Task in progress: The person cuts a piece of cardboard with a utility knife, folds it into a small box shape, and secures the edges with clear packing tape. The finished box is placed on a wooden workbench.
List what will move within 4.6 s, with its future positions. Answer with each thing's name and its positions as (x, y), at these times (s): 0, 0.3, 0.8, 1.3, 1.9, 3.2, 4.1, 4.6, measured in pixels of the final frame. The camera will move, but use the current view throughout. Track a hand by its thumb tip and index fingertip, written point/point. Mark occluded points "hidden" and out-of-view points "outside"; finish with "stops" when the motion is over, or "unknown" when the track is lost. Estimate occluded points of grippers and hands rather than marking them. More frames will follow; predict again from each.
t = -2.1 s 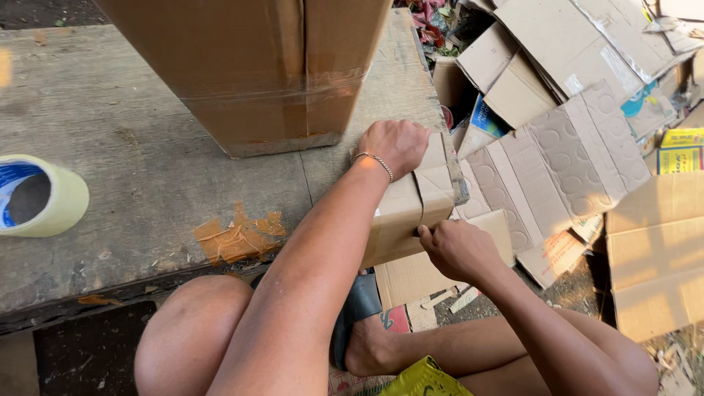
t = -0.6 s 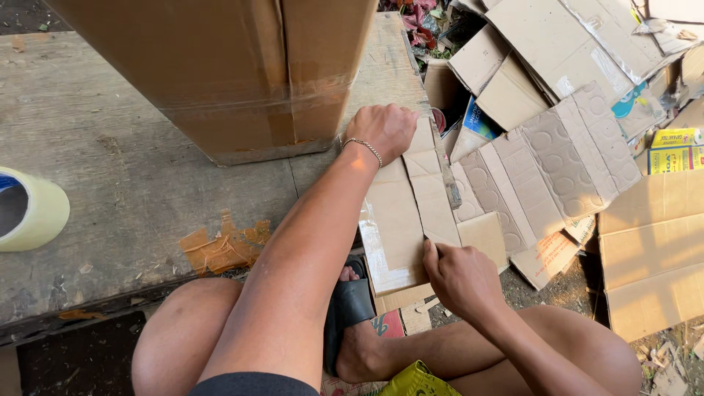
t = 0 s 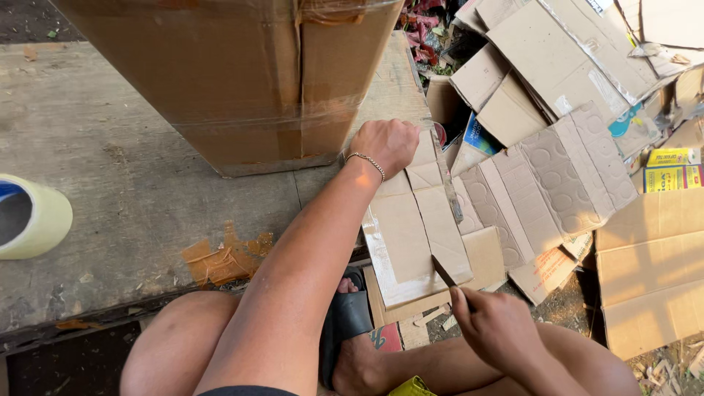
rectangular cardboard piece: (403, 225) (393, 227) (397, 226) (391, 208) (390, 209) (393, 215) (387, 208) (416, 249)
utility knife blade: (444, 274) (426, 256) (438, 272) (420, 244) (418, 237) (432, 265) (476, 318) (499, 207)
left hand: (418, 131)/(404, 143) (415, 132)/(404, 145) (410, 129)/(398, 137) (410, 122)/(398, 135) (408, 122)/(395, 136) (412, 121)/(397, 136) (402, 115)/(388, 128) (448, 155)/(425, 162)
right hand: (451, 293)/(461, 308) (431, 248)/(450, 263) (442, 279)/(449, 298) (425, 243)/(435, 262) (421, 237)/(446, 258) (429, 272)/(437, 283) (491, 337)/(491, 348) (513, 224)/(487, 210)

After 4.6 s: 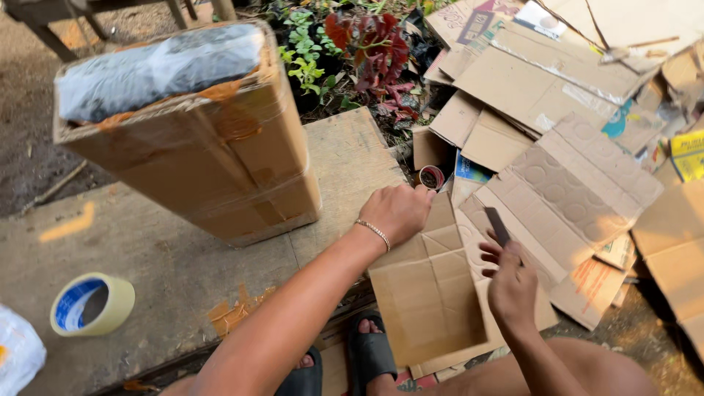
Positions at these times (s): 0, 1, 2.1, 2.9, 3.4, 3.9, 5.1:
rectangular cardboard piece: (424, 284) (335, 292) (337, 267) (303, 226) (304, 220) (301, 219) (348, 243)
utility knife blade: (498, 229) hidden (453, 260) (376, 191) (379, 195) (379, 178) (447, 241)
left hand: (429, 192)/(414, 202) (334, 195)/(317, 213) (299, 284)/(277, 257) (241, 249)/(228, 237) (245, 238)/(235, 241) (247, 241)/(236, 246) (373, 231)/(364, 230)
right hand: (514, 243)/(490, 234) (468, 257)/(472, 237) (470, 272)/(459, 260) (367, 208)/(376, 198) (368, 212)/(376, 197) (362, 204)/(372, 181) (454, 263)/(442, 247)

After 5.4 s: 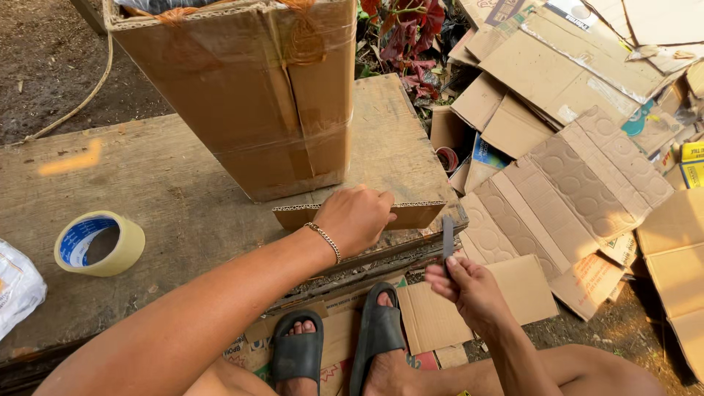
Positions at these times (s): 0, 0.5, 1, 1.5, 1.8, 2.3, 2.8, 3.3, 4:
rectangular cardboard piece: (363, 217) (375, 210) (374, 208) (371, 210) (371, 209) (370, 208) (376, 209) (381, 211) (382, 210)
utility knife blade: (448, 242) (481, 229) (426, 180) (413, 175) (413, 175) (410, 189) (410, 212) (415, 203) (413, 205)
left hand: (393, 217)/(377, 211) (401, 212)/(386, 208) (401, 210)/(388, 202) (396, 211)/(388, 202) (387, 212)/(387, 203) (387, 205)/(381, 197) (394, 210)/(388, 196) (398, 214)/(398, 203) (401, 206)/(395, 194)
right hand: (452, 259)/(440, 264) (485, 247)/(476, 270) (421, 210)/(432, 226) (412, 208)/(420, 216) (411, 206)/(419, 216) (405, 218)/(417, 229) (408, 237)/(418, 247) (426, 227)/(437, 247) (413, 231)/(424, 249)

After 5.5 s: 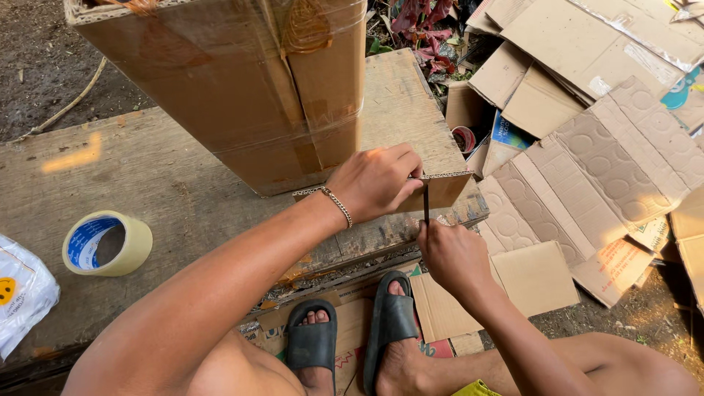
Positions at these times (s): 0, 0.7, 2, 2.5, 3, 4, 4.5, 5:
rectangular cardboard piece: (391, 195) (393, 201) (389, 193) (388, 197) (386, 192) (387, 195) (378, 194) (376, 194)
utility knife blade: (426, 205) (437, 200) (426, 214) (428, 204) (423, 218) (422, 214) (415, 212) (419, 227)
left hand: (418, 188)/(409, 178) (426, 203)/(416, 191) (435, 187)/(425, 176) (436, 196)/(425, 187) (430, 189)/(421, 171) (424, 198)/(418, 184) (418, 198)/(410, 185) (413, 200)/(408, 183)
right hand: (422, 225)/(433, 240) (450, 210)/(469, 235) (424, 236)/(437, 250) (425, 207)/(440, 225) (418, 230)/(431, 249) (419, 223)/(430, 239) (412, 217)/(421, 232) (404, 209)/(414, 227)

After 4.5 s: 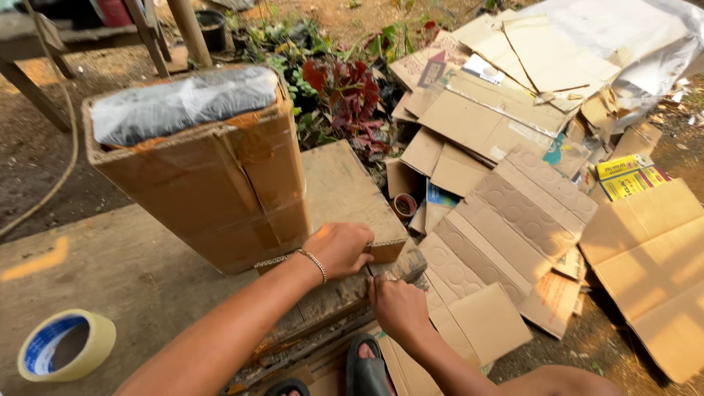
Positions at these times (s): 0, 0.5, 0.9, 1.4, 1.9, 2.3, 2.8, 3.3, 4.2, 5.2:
rectangular cardboard piece: (336, 260) (333, 260) (334, 252) (261, 330) (279, 255) (211, 107) (222, 103) (289, 241) (263, 217) (200, 121)
utility knife blade: (370, 272) (375, 286) (380, 297) (391, 235) (376, 252) stops
tall taped cardboard box: (215, 176) (215, 176) (215, 176) (215, 176) (215, 176) (215, 176) (252, 185) (291, 282) (264, 250) (225, 205)
left hand: (370, 259)/(363, 248) (367, 262)/(361, 246) (368, 256)/(357, 243) (325, 317)/(330, 291) (249, 194)/(258, 204) (96, 126)/(95, 89) (225, 165)/(111, 85) (266, 368)/(154, 221) (224, 304)/(191, 222) (166, 166)/(140, 125)
right hand: (370, 278)/(381, 291) (362, 271)/(374, 288) (386, 321)/(401, 340) (391, 253)/(402, 266) (359, 215)/(376, 195) (258, 190)/(258, 93) (269, 128)/(254, 105) (338, 280)/(309, 233) (330, 243)/(304, 158) (238, 160)/(239, 103)

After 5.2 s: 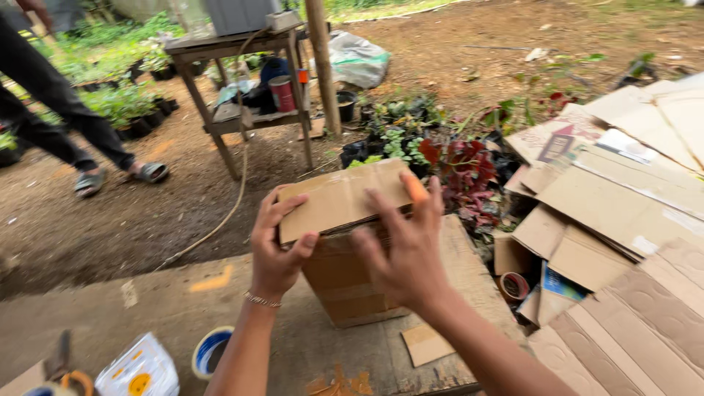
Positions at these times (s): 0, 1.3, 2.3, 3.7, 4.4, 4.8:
rectangular cardboard piece: (343, 200) (333, 215) (365, 224) (385, 253) (365, 257) (354, 258)
tall taped cardboard box: (350, 270) (343, 298) (374, 310) (383, 345) (372, 348) (363, 351)
left hand: (315, 234)/(301, 198) (356, 304)/(308, 243) (353, 303)/(307, 218) (348, 351)/(312, 236) (305, 317)/(311, 228) (267, 319)/(285, 234)
right hand: (365, 232)/(375, 190) (355, 227)/(373, 180) (405, 236)/(395, 188) (428, 254)/(403, 217) (419, 256)/(393, 207) (435, 246)/(401, 196)

